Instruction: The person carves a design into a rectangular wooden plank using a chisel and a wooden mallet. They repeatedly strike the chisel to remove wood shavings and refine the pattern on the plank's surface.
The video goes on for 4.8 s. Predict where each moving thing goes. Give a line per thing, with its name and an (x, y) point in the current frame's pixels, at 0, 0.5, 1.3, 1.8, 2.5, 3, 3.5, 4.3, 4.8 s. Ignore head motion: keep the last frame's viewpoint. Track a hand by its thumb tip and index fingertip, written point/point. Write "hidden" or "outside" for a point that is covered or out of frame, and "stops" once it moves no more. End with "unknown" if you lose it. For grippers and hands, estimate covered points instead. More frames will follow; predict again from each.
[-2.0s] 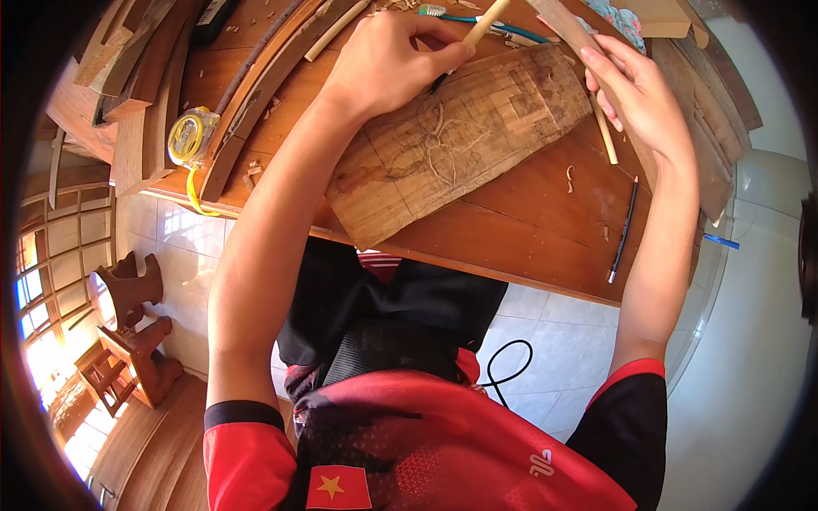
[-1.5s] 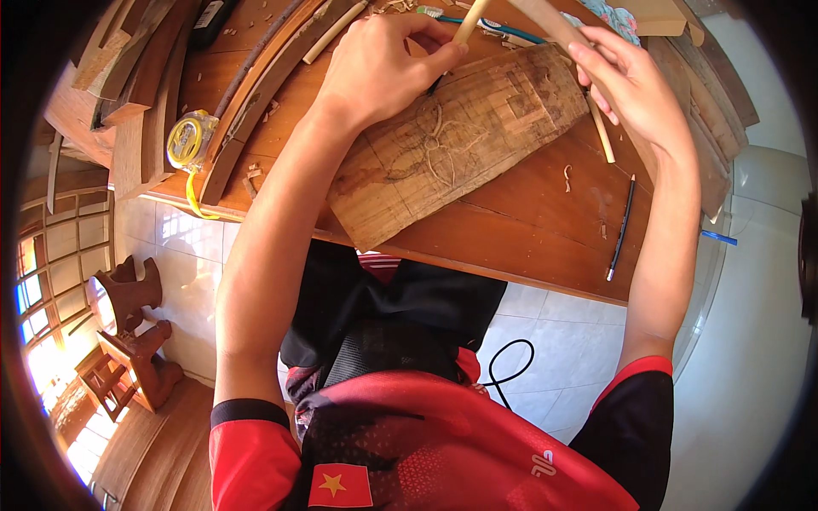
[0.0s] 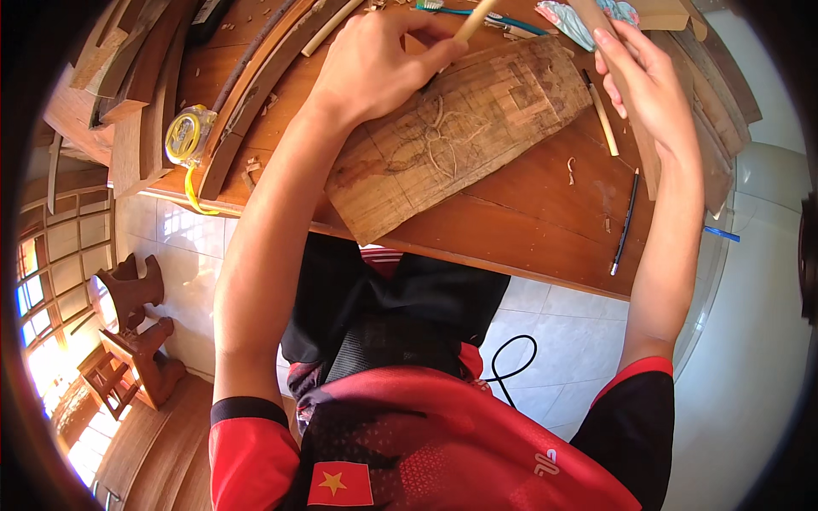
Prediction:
long flat wooden mallet stick: (613, 51) (597, 54) (600, 57) (605, 55) (597, 68) (608, 60) (598, 76) (598, 59) (593, 68)
left hand: (456, 48)/(441, 37) (461, 29)/(443, 34) (457, 42)/(439, 29) (459, 46)/(441, 36) (463, 52)/(447, 41) stops
right hand: (593, 37)/(582, 31) (581, 41)/(572, 34) (585, 49)/(575, 37) (586, 46)/(573, 42) (588, 51)/(576, 47) (587, 53)/(576, 54) (590, 59)/(579, 63) (590, 69)/(597, 45) (591, 82)/(599, 51)

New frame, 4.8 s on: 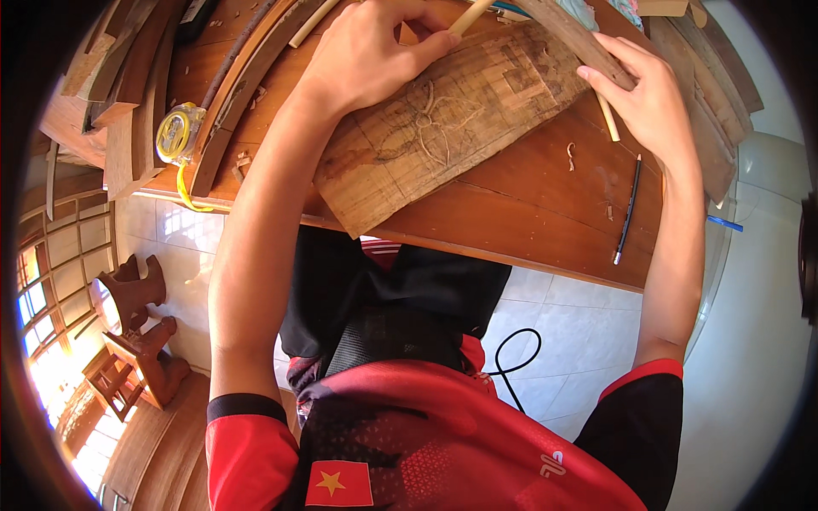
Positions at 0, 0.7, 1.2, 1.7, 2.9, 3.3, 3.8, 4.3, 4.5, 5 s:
chisel with pale wooden handle: (458, 29) (445, 28) (444, 27) (439, 27) (431, 29) (436, 32) (439, 34) (437, 37) (434, 40) (384, 19)
long flat wooden mallet stick: (591, 51) (603, 25) (588, 23) (591, 16) (591, 12) (601, 17) (602, 26) (582, 39) (591, 24) (566, 23)
left hand: (449, 40)/(431, 32) (442, 35)/(424, 31) (438, 36)/(421, 36) (439, 33)/(417, 32) (431, 37)/(406, 41) (434, 39)/(408, 42) (436, 40)/(409, 41) (433, 45)/(402, 48) (428, 43)/(400, 48) (370, 31)/(371, 51)
right hand: (589, 64)/(597, 34) (590, 44)/(595, 12) (589, 32)/outside (591, 21)/outside (577, 25)/outside (581, 40)/(589, 9) (589, 48)/(600, 15) (585, 46)/(595, 9) (587, 36)/(587, 8) (565, 37)/(579, 17)

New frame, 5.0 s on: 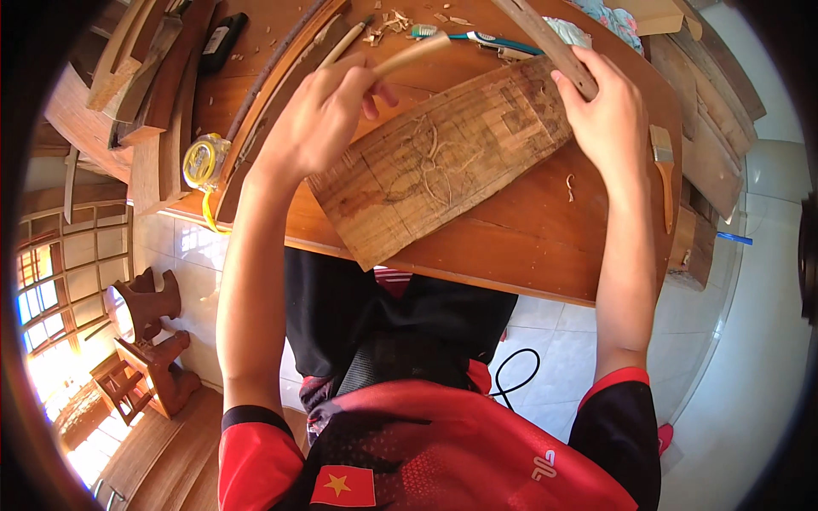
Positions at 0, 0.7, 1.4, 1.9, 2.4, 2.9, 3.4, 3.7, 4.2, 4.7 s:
chisel with pale wooden handle: (392, 64) (412, 69) (449, 103) (453, 103) (451, 107) (378, 59) (387, 78) (391, 79) (390, 76) (386, 75)
left hand: (380, 77)/(382, 94) (396, 99)/(379, 89) (414, 118)/(408, 109) (413, 127)/(411, 107) (412, 126)/(414, 108) (370, 85)/(355, 81) (410, 132)/(375, 119) (404, 131)/(375, 114) (397, 122)/(373, 110) (405, 121)/(374, 114)
right hand: (562, 71)/(574, 50) (563, 85)/(576, 61) (559, 88)/(574, 64) stops

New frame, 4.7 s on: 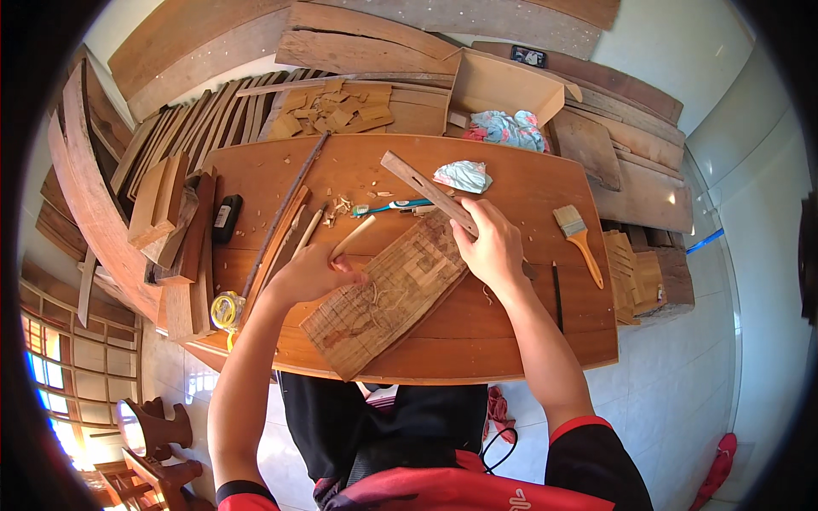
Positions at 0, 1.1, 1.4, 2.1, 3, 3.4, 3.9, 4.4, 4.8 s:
chisel with pale wooden handle: (341, 247) (360, 235) (365, 231) (384, 231) (380, 231) stops
long flat wooden mallet stick: (451, 208) (452, 201) (453, 201) (463, 198) (465, 184) (444, 198) stops
left hand: (359, 278)/(339, 276) (364, 251)/(370, 248) (369, 244)/(374, 246) (384, 245)/(387, 243) (380, 243)/(383, 241) stops
right hand: (456, 222)/(463, 203) (458, 219)/(466, 199) (458, 218)/(464, 198) (462, 218)/(469, 190) (460, 206)/(463, 176) (436, 208)/(440, 185) (443, 205)/(448, 184) (438, 204)/(446, 181) (437, 200)/(441, 177)

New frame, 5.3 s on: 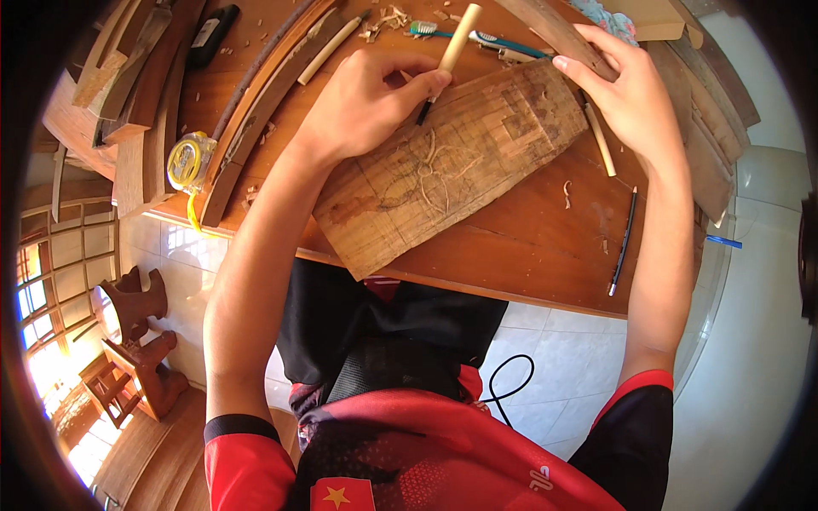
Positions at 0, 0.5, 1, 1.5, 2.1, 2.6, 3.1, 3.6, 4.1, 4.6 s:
long flat wooden mallet stick: (573, 47) (579, 52) (583, 52) (587, 43) (581, 58) (585, 52) (585, 66) (584, 69) (588, 64) (596, 58)
right hand: (558, 61)/(563, 33) (568, 64)/(576, 33) (572, 65)/(578, 35) (577, 64)/(582, 33) (574, 69)/(579, 40) (579, 74)/(582, 51) (580, 80)/(586, 49) (583, 84)/(587, 59) (585, 81)/(591, 54) (584, 75)/(594, 52)

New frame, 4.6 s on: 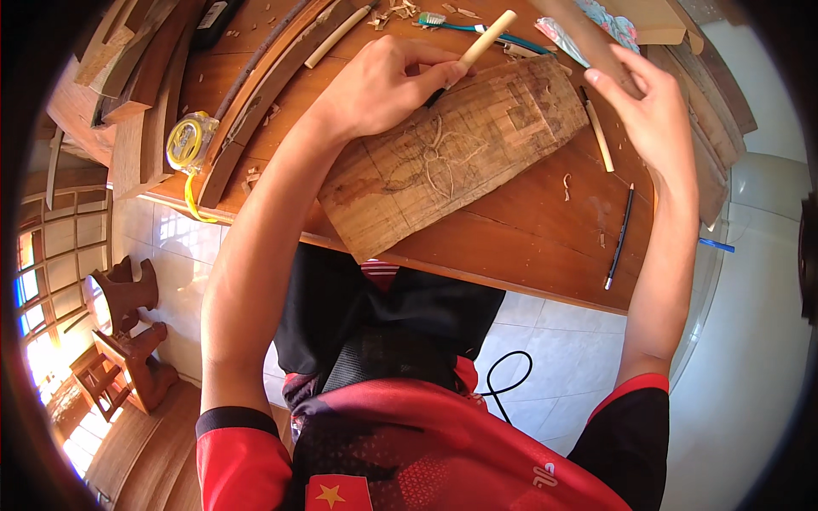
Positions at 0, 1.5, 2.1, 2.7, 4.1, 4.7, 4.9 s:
chisel with pale wooden handle: (469, 59) (465, 62) (457, 74) (435, 89) (433, 48) (444, 52) (414, 48)
long flat wooden mallet stick: (601, 56) (595, 48) (600, 58) (588, 74) (572, 71) (584, 59) (592, 54)
left hand: (460, 69)/(457, 67) (466, 70)/(455, 64) (464, 66)/(454, 58) (459, 68)/(450, 58) (432, 64)/(435, 61) (442, 73)/(433, 69) (420, 69)/(416, 79)
right hand: (588, 72)/(598, 50) (578, 68)/(579, 44) (581, 65)/(579, 44) (567, 66)/(567, 43) (561, 88)/(577, 68) (572, 75)/(585, 50) (577, 68)/(589, 44)

